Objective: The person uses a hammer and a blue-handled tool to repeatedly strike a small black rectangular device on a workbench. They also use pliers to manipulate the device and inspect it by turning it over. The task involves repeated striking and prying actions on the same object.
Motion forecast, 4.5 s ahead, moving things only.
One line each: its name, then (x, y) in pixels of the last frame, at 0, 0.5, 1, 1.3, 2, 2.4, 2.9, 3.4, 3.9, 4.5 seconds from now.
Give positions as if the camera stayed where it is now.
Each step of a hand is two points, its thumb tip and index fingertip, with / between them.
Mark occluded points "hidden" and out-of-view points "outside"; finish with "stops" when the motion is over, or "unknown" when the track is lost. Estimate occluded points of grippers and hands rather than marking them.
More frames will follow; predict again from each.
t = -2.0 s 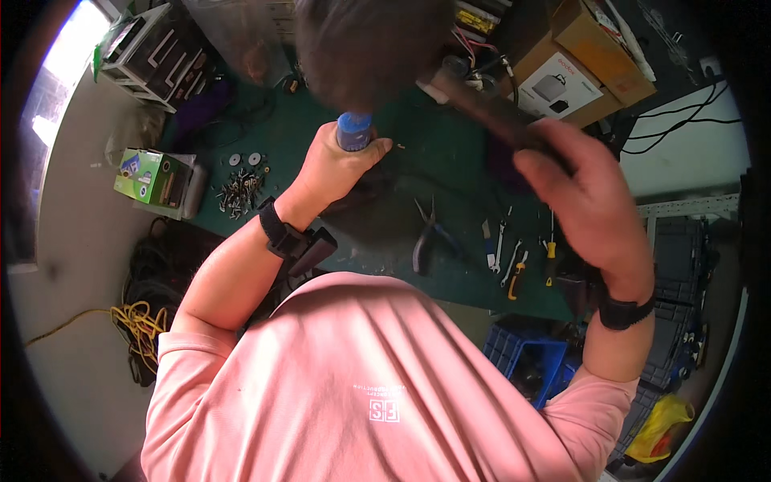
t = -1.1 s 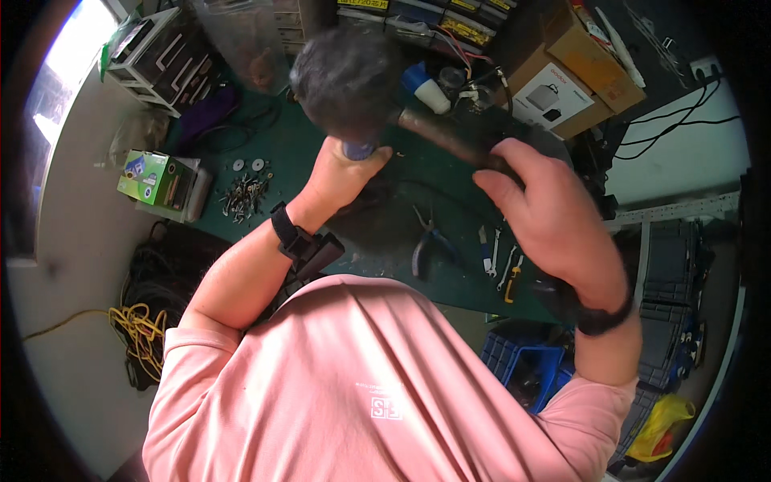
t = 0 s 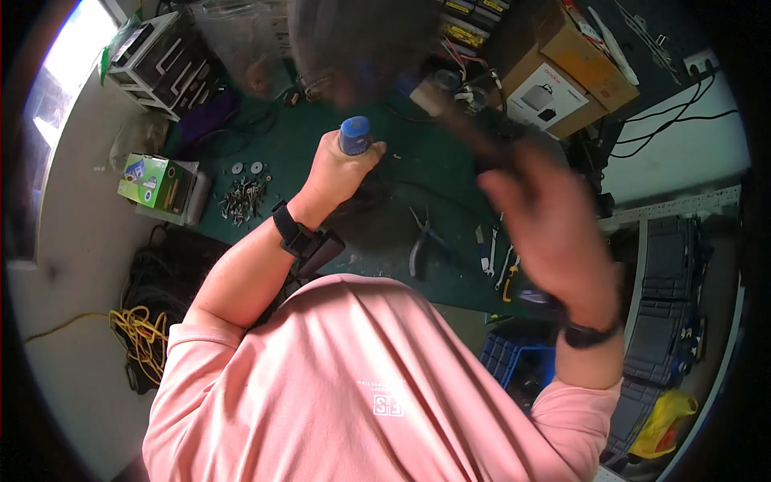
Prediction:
black rubber mallet: (398, 66) (416, 56) (498, 41) (478, 36) (471, 81) (467, 102) (476, 126) (453, 127) (359, 106) (486, 43)
blue-handled scraper: (354, 140) (348, 141) (347, 140) (351, 138) (245, 186) (270, 183) (312, 169) (338, 161) (332, 159) (336, 150)
left hand: (379, 146)/(366, 154) (380, 147)/(364, 158) (376, 146)/(362, 159) (376, 145)/(362, 157) (288, 178)/(276, 191) (313, 175)/(299, 188) (352, 165)/(339, 175) (367, 159)/(350, 171) (363, 154)/(351, 167) (363, 153)/(349, 166)
right hand: (493, 166)/(508, 157) (486, 165)/(501, 167) (512, 167)/(524, 166) (511, 161)/(516, 163) unknown

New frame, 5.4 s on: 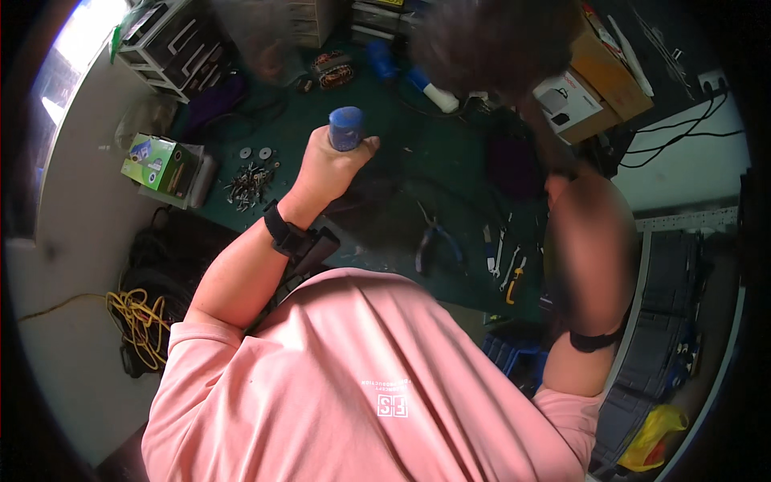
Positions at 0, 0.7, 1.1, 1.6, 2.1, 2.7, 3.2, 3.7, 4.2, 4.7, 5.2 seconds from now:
black rubber mallet: (512, 72) (468, 160) stops
blue-handled scraper: (346, 133) (355, 200) (374, 194) (492, 256) (480, 256) hidden hidden hidden hidden hidden hidden
black rectangular device: (364, 193) (364, 193) (364, 193) (364, 193) (354, 196) (342, 196) (342, 191) (348, 206) (359, 203) stops
left hand: (369, 140)/(355, 152) (368, 207)/(377, 191) (423, 228)/(426, 217) (359, 200)/(364, 178) (311, 212)/(307, 214) (307, 202)/(303, 198) (322, 211)/(320, 203) (342, 232)/(325, 216) (351, 223)/(331, 225) (351, 224)/(331, 230) (350, 236)/(329, 233)
right hand: (549, 176)/(547, 174) (493, 190)/(505, 188) (464, 214)/(470, 190) (489, 286)/(502, 269) (476, 273)/(489, 256) (382, 219)/(379, 161) (363, 217)/(353, 180) (382, 204)/(385, 184) (394, 195)/(397, 185) (391, 192)/(394, 187) (393, 219)/(391, 190)

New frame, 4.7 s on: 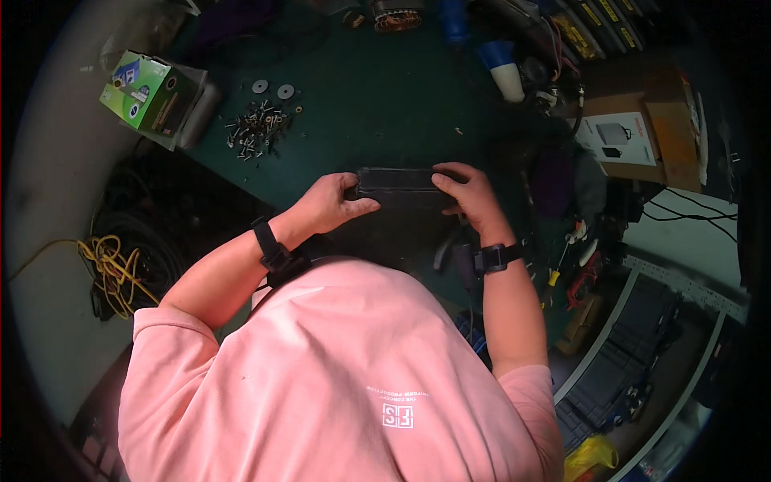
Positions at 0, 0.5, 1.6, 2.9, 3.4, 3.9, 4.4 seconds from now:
black rectangular device: (400, 187) (402, 194) (372, 207) (370, 185) (365, 177) (406, 195) (416, 210)
left hand: (380, 206)/(352, 203) (374, 217)/(348, 206) (386, 235)/(382, 178) (372, 222)/(362, 177) (366, 202)/(357, 178) (349, 178)/(348, 160) (354, 189)/(357, 164)
right hand: (432, 176)/(434, 168) (427, 208)/(430, 171) (393, 237)/(389, 170) (382, 213)/(365, 162) (382, 202)/(364, 160) (401, 193)/(395, 173) (405, 197)/(394, 177)

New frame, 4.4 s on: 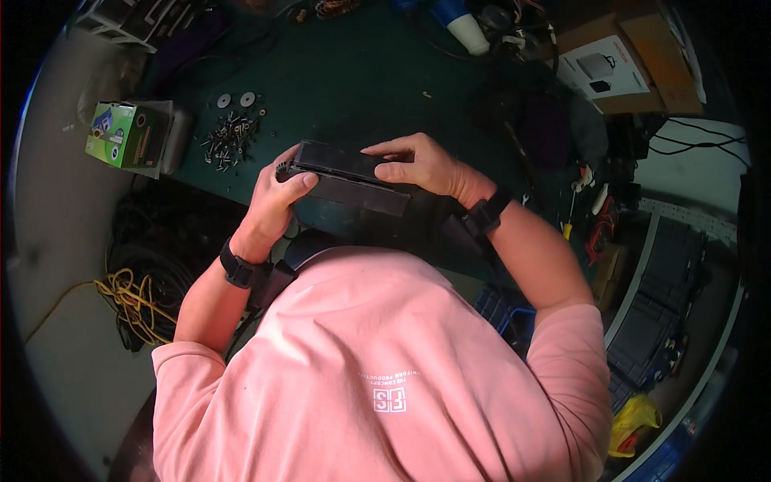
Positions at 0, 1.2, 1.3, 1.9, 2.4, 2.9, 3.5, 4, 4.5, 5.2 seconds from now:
black rectangular device: (353, 178) (341, 174) (342, 174) (352, 173) (349, 166) (344, 171) (344, 173) (338, 171) (341, 166) (331, 158)
blue-handled needle-nose pliers: (433, 196) (433, 196) (433, 196) (447, 195) (454, 194) (457, 194) (468, 217) (372, 187) (362, 190) (343, 166)
left hand: (312, 175)/(321, 151) (354, 208)/(340, 145) (356, 210)/(341, 148) (354, 205)/(332, 138) (317, 149)/(315, 147) (313, 173)/(315, 160) (315, 174)/(316, 160) (332, 190)/(311, 151) (342, 185)/(313, 149) (344, 171)/(323, 148)
right hand: (374, 173)/(364, 155) (334, 198)/(336, 135) (336, 196)/(336, 135) (363, 212)/(357, 134) (471, 226)/(479, 209) (470, 208)/(476, 202) (491, 223)/(491, 210) (410, 187)/(416, 179) (399, 197)/(412, 199) (379, 170)/(388, 174)

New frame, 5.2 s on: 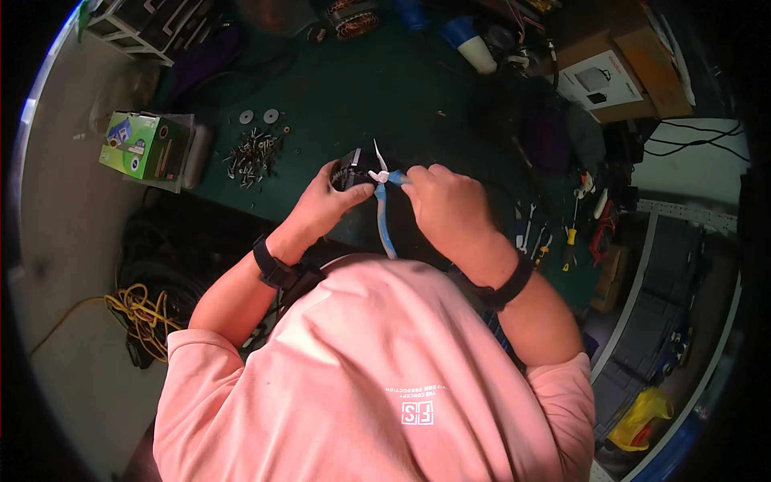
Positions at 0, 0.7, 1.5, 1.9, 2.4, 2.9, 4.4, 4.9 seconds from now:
black rectangular device: (357, 175) (368, 170) (378, 163) (373, 168) (370, 172) (379, 172) (399, 177) (407, 182)
blue-handled needle-nose pliers: (384, 181) (392, 176) (392, 156) (393, 159) (381, 163) (361, 160) (363, 192) (368, 195)
left hand: (372, 186)/(347, 165) (372, 159)/(367, 177) (382, 156)/(384, 168) (383, 162)/(379, 176) (370, 161)/(374, 174) (333, 159)/(350, 171) (335, 177)/(354, 190) (347, 209)/(362, 195)
right hand: (409, 185)/(416, 188) (407, 215)/(402, 161) (417, 183)/(409, 150) (421, 185)/(412, 158) (409, 183)/(399, 155) (457, 162)/(473, 127) (436, 174)/(432, 162) (447, 202)/(444, 160)

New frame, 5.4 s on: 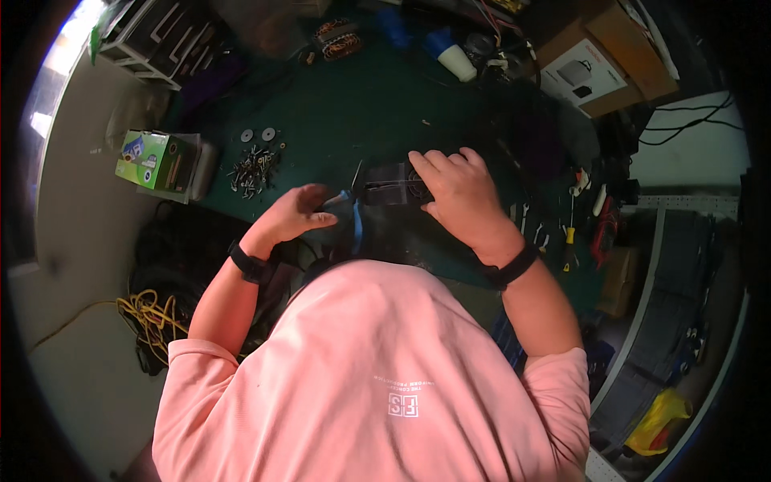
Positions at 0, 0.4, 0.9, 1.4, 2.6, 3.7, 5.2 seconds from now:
blue-handled scraper: hidden hidden hidden (489, 239) (534, 205) (489, 185) (480, 167)
black rectangular device: (392, 184) (401, 185) (416, 183) (425, 184) (428, 190) (428, 190) hidden
blue-handled needle-nose pliers: (352, 199) (356, 234) (340, 227) hidden (386, 214) stops
left hand: (335, 218)/(333, 193) (382, 213)/(390, 152) (384, 199)/(388, 167) (392, 189)/(393, 167) (362, 158)/(369, 140) (446, 161)/(453, 142) (477, 190)/(480, 181)
right hand: (427, 196)/(417, 157) (437, 198)/(431, 161) (432, 203)/(440, 164) (494, 259)/(509, 241) (562, 224)/(564, 207) (502, 176)/(506, 164) (534, 166)/(539, 144)

